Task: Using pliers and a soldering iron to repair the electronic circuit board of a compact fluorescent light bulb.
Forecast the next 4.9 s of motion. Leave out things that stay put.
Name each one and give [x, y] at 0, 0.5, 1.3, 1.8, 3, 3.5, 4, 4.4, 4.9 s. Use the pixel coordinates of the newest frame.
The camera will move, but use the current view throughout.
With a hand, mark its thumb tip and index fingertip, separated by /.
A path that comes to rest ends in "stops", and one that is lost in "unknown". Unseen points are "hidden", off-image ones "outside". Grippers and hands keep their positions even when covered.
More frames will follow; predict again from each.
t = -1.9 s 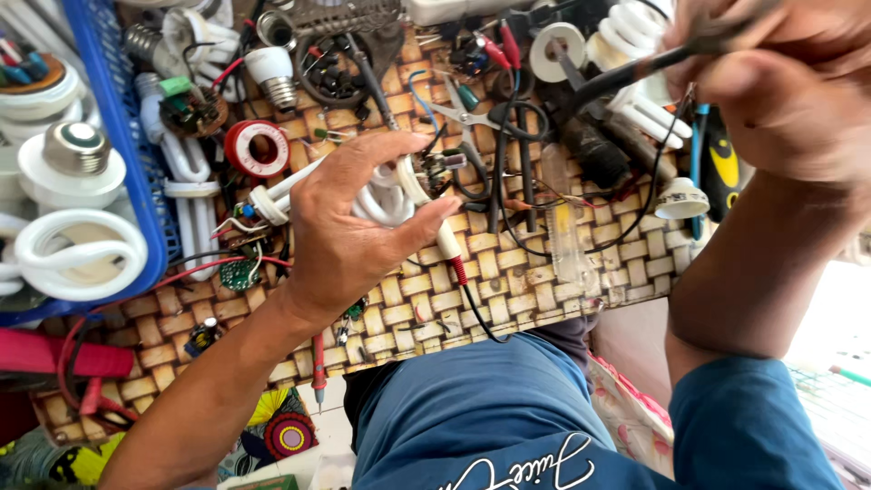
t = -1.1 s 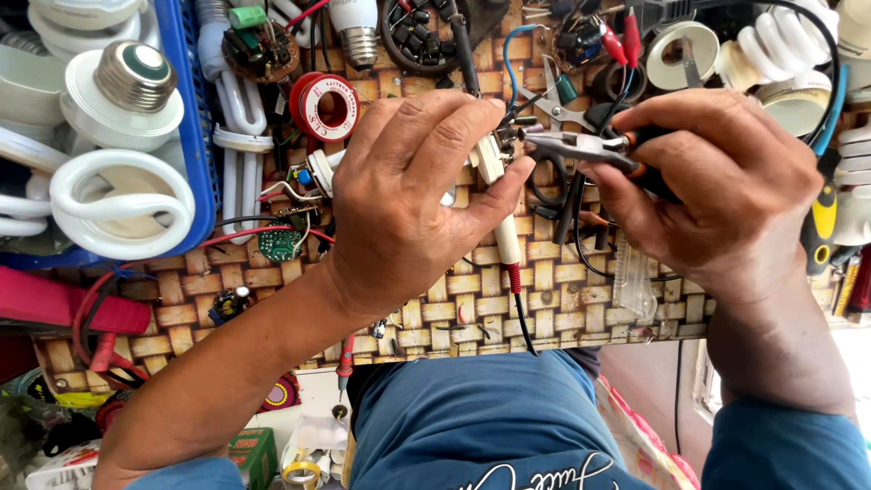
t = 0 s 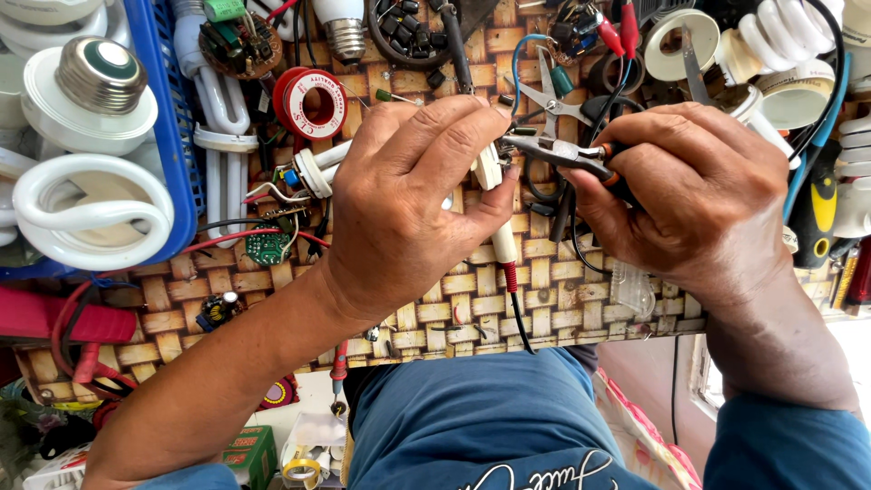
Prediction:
needle-nose pliers with black and orange handles: [566, 154] [562, 170] [562, 170] [571, 163] [567, 176] [563, 180] [577, 176] [569, 178] [576, 170]
white spiral fluorescent bulb: [476, 171] [473, 174] [475, 172] [485, 180] [510, 202] [512, 203] [512, 207] [514, 203] [493, 205]
round circuit board with blue wire: [509, 147] [509, 149] [505, 140] [515, 151] hidden hidden hidden hidden [549, 196]
left hand: [507, 154]/[505, 119] [508, 156]/[497, 121] [506, 148]/[490, 116] [514, 160]/[509, 130] [537, 187]/[531, 144] [538, 185]/[531, 146] [547, 198]/[539, 156] [545, 192]/[541, 154] [554, 206]/[541, 151]
right hand: [573, 167]/[635, 188] [573, 185]/[637, 206] [557, 184]/[611, 215] [569, 176]/[634, 200] [576, 195]/[583, 185] [578, 193]/[578, 183] [585, 200]/[588, 182] [587, 200]/[587, 182] [594, 201]/[586, 182]

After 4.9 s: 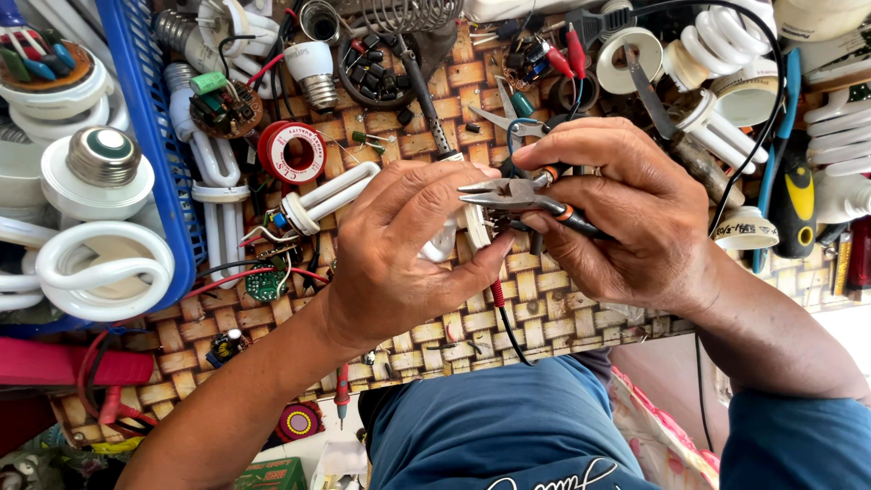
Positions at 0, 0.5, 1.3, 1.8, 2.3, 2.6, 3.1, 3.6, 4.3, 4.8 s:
needle-nose pliers with black and orange handles: [521, 193] [521, 192] [540, 171] [521, 166] [519, 169] [519, 172] [515, 175] [512, 165] [515, 179] [520, 172]
white spiral fluorescent bulb: [452, 231] [452, 230] [440, 216] [435, 199] [436, 200] [437, 200] [420, 206] [420, 197] [421, 200] [413, 196]
round circuit board with blue wire: [501, 219] [502, 218] [479, 190] [463, 167] [463, 169] [463, 170] [450, 176] [442, 176] [443, 173] [440, 167]
left hand: [510, 226]/[487, 180] [508, 230]/[485, 182] [496, 198]/[469, 164] [473, 176]/[452, 146] [471, 177]/[451, 147] [471, 178]/[451, 149] [456, 179]/[436, 156] [447, 184]/[424, 148] [444, 170]/[426, 150] [446, 166]/[427, 147]
right hand: [537, 221]/[535, 203] [538, 219]/[529, 202] [553, 195]/[567, 178] [531, 176]/[556, 174] [529, 180]/[554, 178] [531, 180]/[563, 183] [533, 188]/[565, 195] [519, 184]/[557, 194] [519, 194]/[566, 212] [526, 185]/[581, 202]

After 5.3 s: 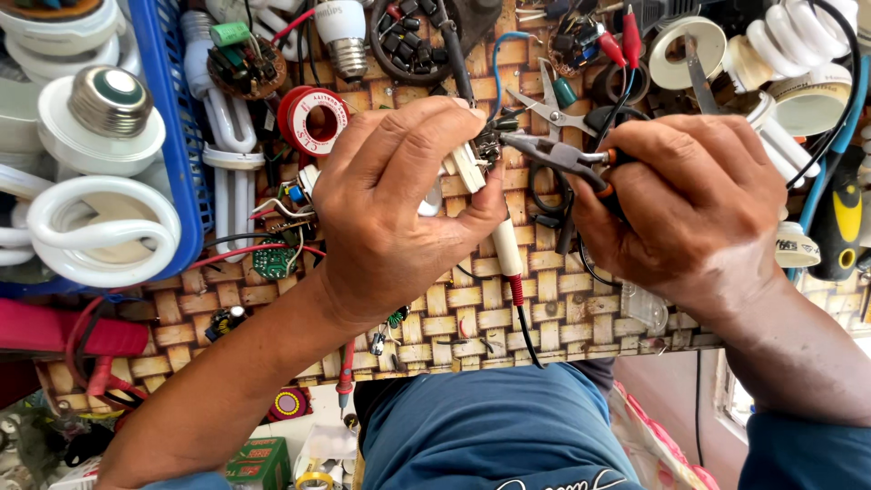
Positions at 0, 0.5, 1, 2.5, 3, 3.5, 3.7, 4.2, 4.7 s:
needle-nose pliers with black and orange handles: [566, 157] [570, 147] [572, 146] [552, 140] [611, 110] [557, 149] [542, 159] [538, 185] [537, 175]
white spiral fluorescent bulb: [449, 177] [459, 184] [464, 183] [489, 217] [492, 213] [472, 196] [478, 197] [486, 210] [479, 204]
round circuit board with blue wire: [489, 146] [495, 153] [499, 155] [527, 198] [536, 191] [510, 167] [512, 175] [513, 181] [515, 188]
left hand: [496, 146]/[478, 122] [504, 158]/[485, 132] [500, 161]/[491, 131] [530, 199]/[528, 165] [529, 196]/[529, 167] [508, 174]/[500, 145] [512, 184]/[495, 154] [528, 192]/[507, 161] [522, 183]/[506, 151]
right hand: [571, 176]/[631, 192] [575, 162]/[630, 186] [584, 166]/[615, 184] [547, 185]/[559, 158] [559, 157]/[569, 150] [526, 215]/[568, 181] [528, 206]/[536, 184] [539, 226]/[550, 203] [542, 202]/[548, 190]

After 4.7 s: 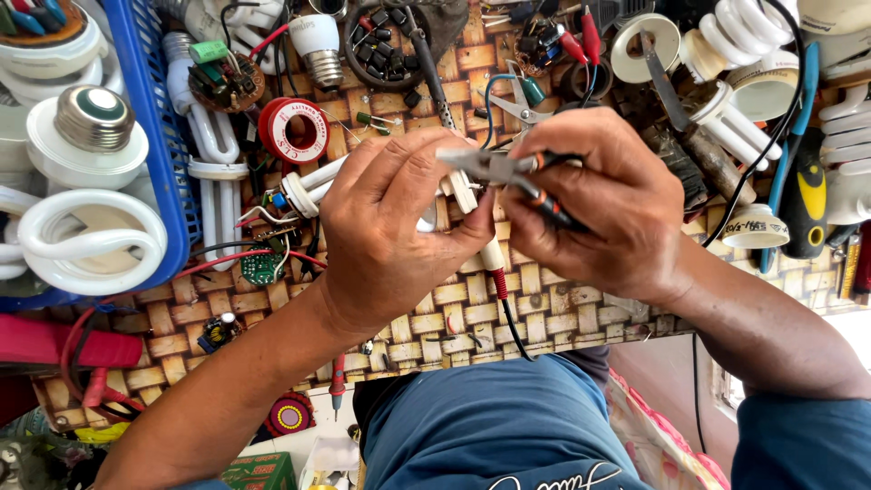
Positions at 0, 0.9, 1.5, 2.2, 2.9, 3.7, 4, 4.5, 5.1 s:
needle-nose pliers with black and orange handles: [502, 169] [547, 122] [503, 148] [533, 166] [564, 109] [558, 135] [527, 169] [520, 163] [524, 139]
white spiral fluorescent bulb: [449, 199] [442, 198] [453, 207] [451, 215] [442, 215] [429, 180] [432, 187] [431, 206] [418, 190]
round circuit board with blue wire: [482, 182] [479, 165] [485, 180] [488, 190] [498, 198] [475, 163] [480, 169] [481, 181] [465, 159]
left hand: [488, 177]/[470, 148] [477, 176]/[468, 144] [497, 181]/[483, 155] [503, 194]/[480, 164] [528, 223]/[493, 160] [486, 191]/[469, 129] [485, 189]/[480, 142] [481, 184]/[492, 178] [469, 177]/[466, 149]
right hand: [507, 194]/[514, 182] [497, 199]/[523, 160] [506, 186]/[517, 165] [525, 200]/[539, 181] [543, 167]/[532, 151] [526, 211]/[532, 167] [523, 203]/[543, 188] [520, 191]/[527, 177] [508, 181]/[522, 164]

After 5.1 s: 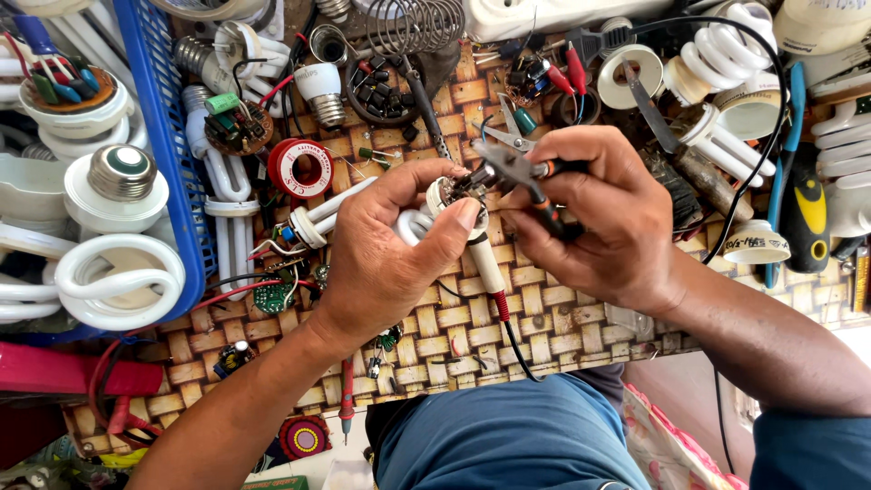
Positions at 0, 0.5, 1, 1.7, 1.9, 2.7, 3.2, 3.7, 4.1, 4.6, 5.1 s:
needle-nose pliers with black and orange handles: [520, 171] [518, 176] [517, 185] [527, 179] [536, 217] [526, 165] [521, 169] [523, 165] [524, 178] [536, 161] [529, 158]
round circuit board with blue wire: [465, 192] [479, 203] [478, 207] [478, 208] [467, 193] [477, 208] [477, 207] [476, 204] [466, 196] [471, 198] [478, 199]
left hand: [469, 208]/[466, 182] [486, 227]/[481, 191] [487, 227]/[491, 199] [486, 231]/[478, 193] [480, 219]/[470, 181] [483, 237]/[484, 193] [482, 233]/[480, 194] [479, 229]/[480, 189] [476, 220]/[470, 184] [482, 224]/[473, 185] [483, 225]/[480, 186]
right hand: [507, 211]/[519, 195] [512, 216]/[519, 199] [511, 213]/[530, 201] [518, 209]/[532, 192] [517, 232]/[539, 191] [512, 221]/[518, 204] [520, 221]/[521, 207] [520, 214]/[522, 201] [525, 222]/[534, 210] [529, 206]/[534, 199] [512, 218]/[516, 192]

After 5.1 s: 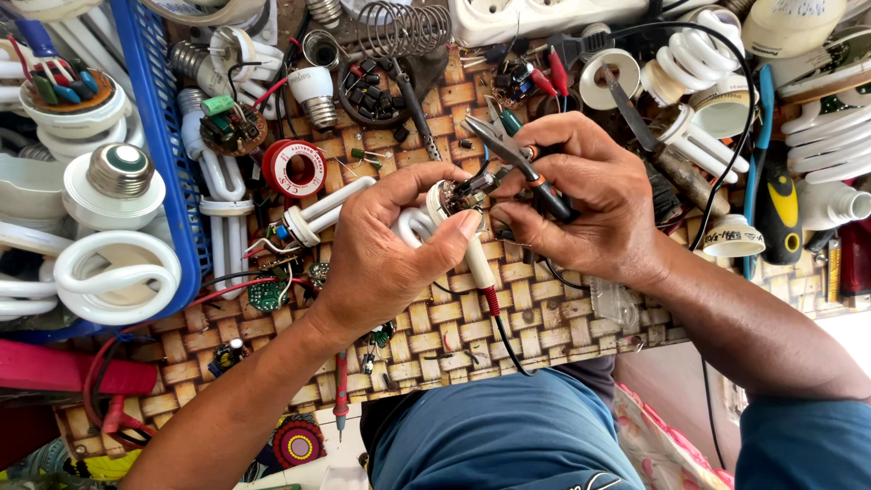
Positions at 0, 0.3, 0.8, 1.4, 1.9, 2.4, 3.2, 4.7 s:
needle-nose pliers with black and orange handles: [514, 155] [521, 156] [519, 146] [565, 96] [593, 82] [721, 30] [742, 38] [496, 202]
white spiral fluorescent bulb: [421, 222] [423, 223] [421, 222] [421, 220] [442, 214] [555, 223] [628, 198] [628, 198]
round circuit board with blue wire: [467, 195] [469, 199] [467, 198] [465, 195] [528, 175] [604, 107] [626, 130] [448, 260]
left hand: [473, 220]/[469, 183] [477, 228]/[470, 189] [473, 226]/[472, 189] [476, 217]/[461, 168] [502, 222]/[467, 159] [604, 243]/[587, 167] [588, 163]/[583, 119] [469, 282]/[432, 246]
right hand: [499, 212]/[503, 188] [499, 209]/[505, 193] [494, 200]/[498, 189] [527, 210]/[521, 150] [546, 158]/[545, 144] [650, 76]/[640, 80] [662, 98]/[653, 96] [479, 260]/[481, 239]

